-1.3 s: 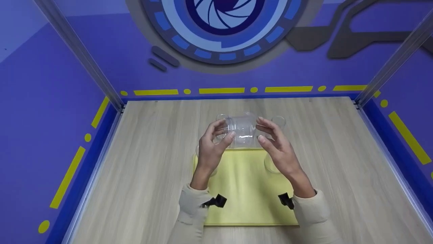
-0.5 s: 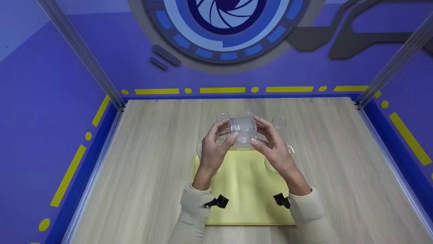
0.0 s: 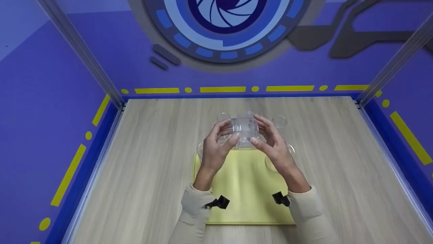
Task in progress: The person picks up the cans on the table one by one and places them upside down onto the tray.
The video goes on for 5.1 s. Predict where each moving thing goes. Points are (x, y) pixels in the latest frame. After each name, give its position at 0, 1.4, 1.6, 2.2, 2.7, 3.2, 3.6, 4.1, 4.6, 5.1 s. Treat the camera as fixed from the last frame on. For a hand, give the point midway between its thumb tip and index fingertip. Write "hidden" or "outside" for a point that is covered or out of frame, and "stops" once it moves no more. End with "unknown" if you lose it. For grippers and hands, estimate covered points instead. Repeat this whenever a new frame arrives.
short wide clear plastic can: (245, 132) (250, 134) (251, 135) (256, 136) (259, 137) (260, 139) (261, 142) (261, 145) (261, 148) (264, 152)
left hand: (237, 130) (228, 128) (222, 126) (205, 124) (197, 126) (195, 132) (195, 136) (198, 142) (199, 145) (199, 149)
right hand: (256, 130) (262, 132) (264, 132) (267, 133) (270, 134) (270, 136) (272, 139) (270, 142) (267, 146) (267, 150)

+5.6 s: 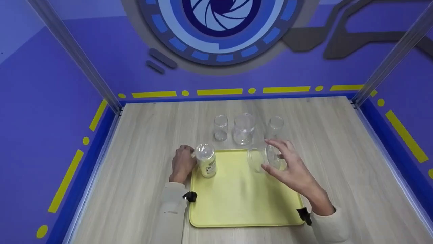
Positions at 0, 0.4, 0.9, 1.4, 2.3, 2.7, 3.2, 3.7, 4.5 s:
short wide clear plastic can: (264, 158) (266, 162) (268, 166) (271, 171) (278, 181) (279, 185) (280, 186) stops
right hand: (266, 156) (266, 159) (266, 165) (268, 169) (271, 181) (273, 185) (274, 188) stops

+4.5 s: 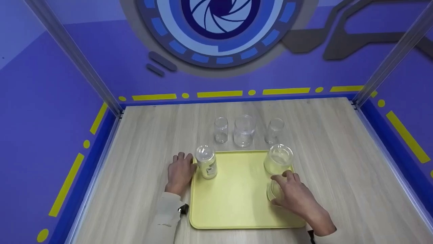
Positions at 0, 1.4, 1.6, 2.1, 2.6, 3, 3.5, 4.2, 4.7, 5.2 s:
right hand: (273, 192) (277, 177) (279, 173) (278, 160) (275, 151) (275, 143) (276, 136) (278, 130) (277, 128) (276, 127)

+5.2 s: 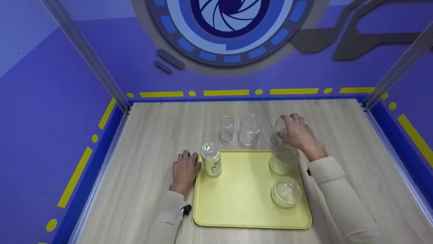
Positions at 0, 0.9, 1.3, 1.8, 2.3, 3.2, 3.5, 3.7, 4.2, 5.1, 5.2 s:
right hand: (282, 127) (276, 126) (277, 126) (278, 126) (278, 126) (282, 123) (284, 123) (285, 122) (290, 122) (295, 126) (295, 127)

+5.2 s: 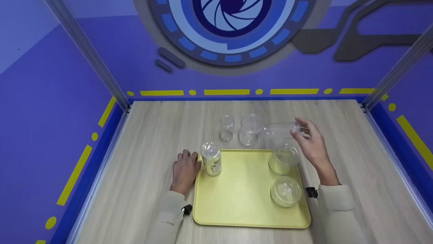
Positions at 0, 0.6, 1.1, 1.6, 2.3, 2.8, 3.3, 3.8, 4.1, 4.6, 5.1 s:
tall slim clear plastic can: (282, 130) (279, 135) (276, 139) (273, 141) (273, 141) (272, 141) (270, 141) stops
left hand: (201, 162) (201, 162) (201, 162) (201, 161) (197, 151) (196, 140) (205, 129) (226, 129) (235, 131) (250, 137) (255, 140)
right hand: (296, 127) (294, 131) (290, 135) (288, 137) (287, 138) (287, 138) (286, 138) stops

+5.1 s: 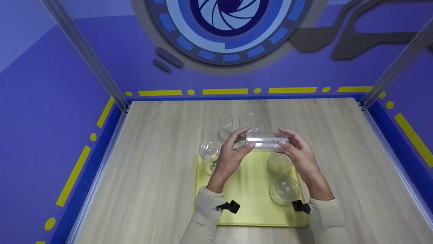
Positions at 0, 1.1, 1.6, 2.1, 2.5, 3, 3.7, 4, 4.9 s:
tall slim clear plastic can: (267, 141) (266, 141) (265, 141) (263, 142) (260, 142) (255, 142) (248, 143) (244, 145) (238, 155)
left hand: (254, 139) (255, 141) (255, 142) (252, 142) (248, 142) (244, 142) (238, 143) (236, 143) (232, 151)
right hand: (282, 138) (280, 138) (280, 138) (283, 139) (287, 138) (294, 136) (304, 137) (306, 139) (305, 149)

